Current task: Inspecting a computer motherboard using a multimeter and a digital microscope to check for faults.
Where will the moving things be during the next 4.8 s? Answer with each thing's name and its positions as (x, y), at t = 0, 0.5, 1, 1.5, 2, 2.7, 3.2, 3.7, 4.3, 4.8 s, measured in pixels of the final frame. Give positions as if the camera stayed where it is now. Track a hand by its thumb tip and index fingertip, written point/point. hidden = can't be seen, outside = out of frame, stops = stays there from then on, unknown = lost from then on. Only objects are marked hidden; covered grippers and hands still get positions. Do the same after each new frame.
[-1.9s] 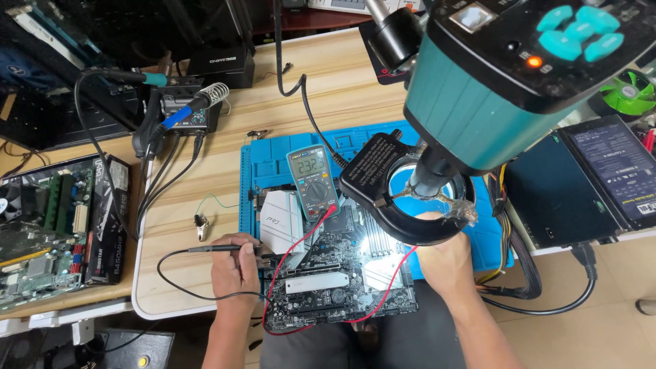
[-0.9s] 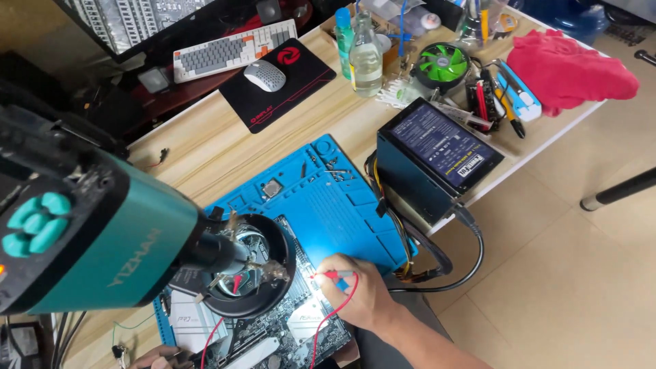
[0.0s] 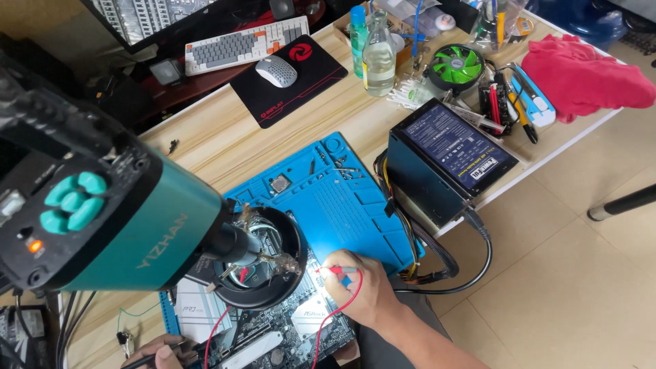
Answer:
red multimeter probe: (338, 270) (338, 269) (338, 270) (326, 287) (324, 295) (324, 293) (328, 291) (331, 290) (331, 291) (323, 294)
left hand: (167, 339)/(175, 344) (164, 337)/(180, 339) (165, 338)/(181, 339) (171, 340)/(182, 343) (163, 338)/(185, 340) (164, 346)/(160, 349) (168, 347)/(165, 346) (170, 347)/(168, 345) (170, 347)/(167, 346) (162, 346)/(160, 349)
right hand: (328, 272)/(331, 277) (332, 273)/(330, 274) (331, 272)/(330, 275) (322, 279)/(319, 279) (318, 280)/(322, 290) (323, 281)/(334, 303) (326, 279)/(332, 298) (328, 279)/(335, 301) (325, 280)/(328, 292) (318, 283)/(326, 298)

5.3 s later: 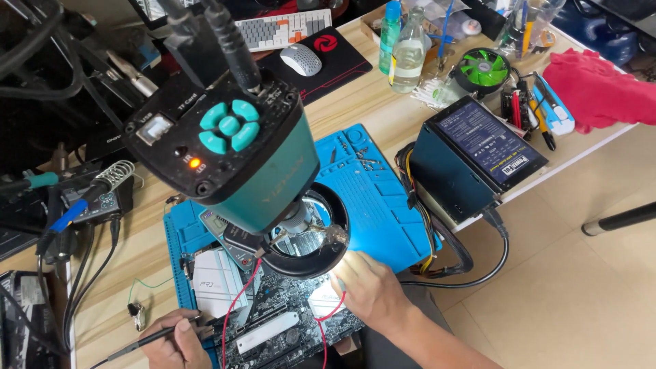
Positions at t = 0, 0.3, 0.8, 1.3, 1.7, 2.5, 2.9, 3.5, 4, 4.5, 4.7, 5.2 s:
red multimeter probe: (340, 284) (342, 283) (342, 279) (344, 281) (344, 280) (345, 278) (345, 279) (346, 277) (346, 277) (358, 276) (403, 319) (386, 311)
black multimeter probe: (156, 336) (157, 335) (157, 334) (157, 335) (156, 338) (156, 337) (157, 335) (158, 334) (158, 333) (154, 332) (137, 340) (170, 330)
left hand: (177, 317)/(172, 322) (179, 321)/(180, 321) (183, 321)/(178, 319) (180, 322)/(178, 322) (180, 315)/(192, 325) (177, 321)/(175, 322) (180, 321)/(180, 321) (183, 321)/(178, 320) (183, 320)/(178, 319) (177, 320)/(179, 319) (160, 328)/(165, 325) (212, 314)/(192, 314)
right hand: (338, 266)/(347, 287) (339, 268)/(352, 288) (336, 267)/(343, 283) (339, 269)/(352, 288) (339, 269)/(339, 270) (341, 264)/(347, 282) (345, 264)/(349, 289) (343, 264)/(349, 286) (345, 264)/(348, 284) (347, 272)/(345, 271) (385, 296)/(371, 294) (359, 306)/(345, 309)

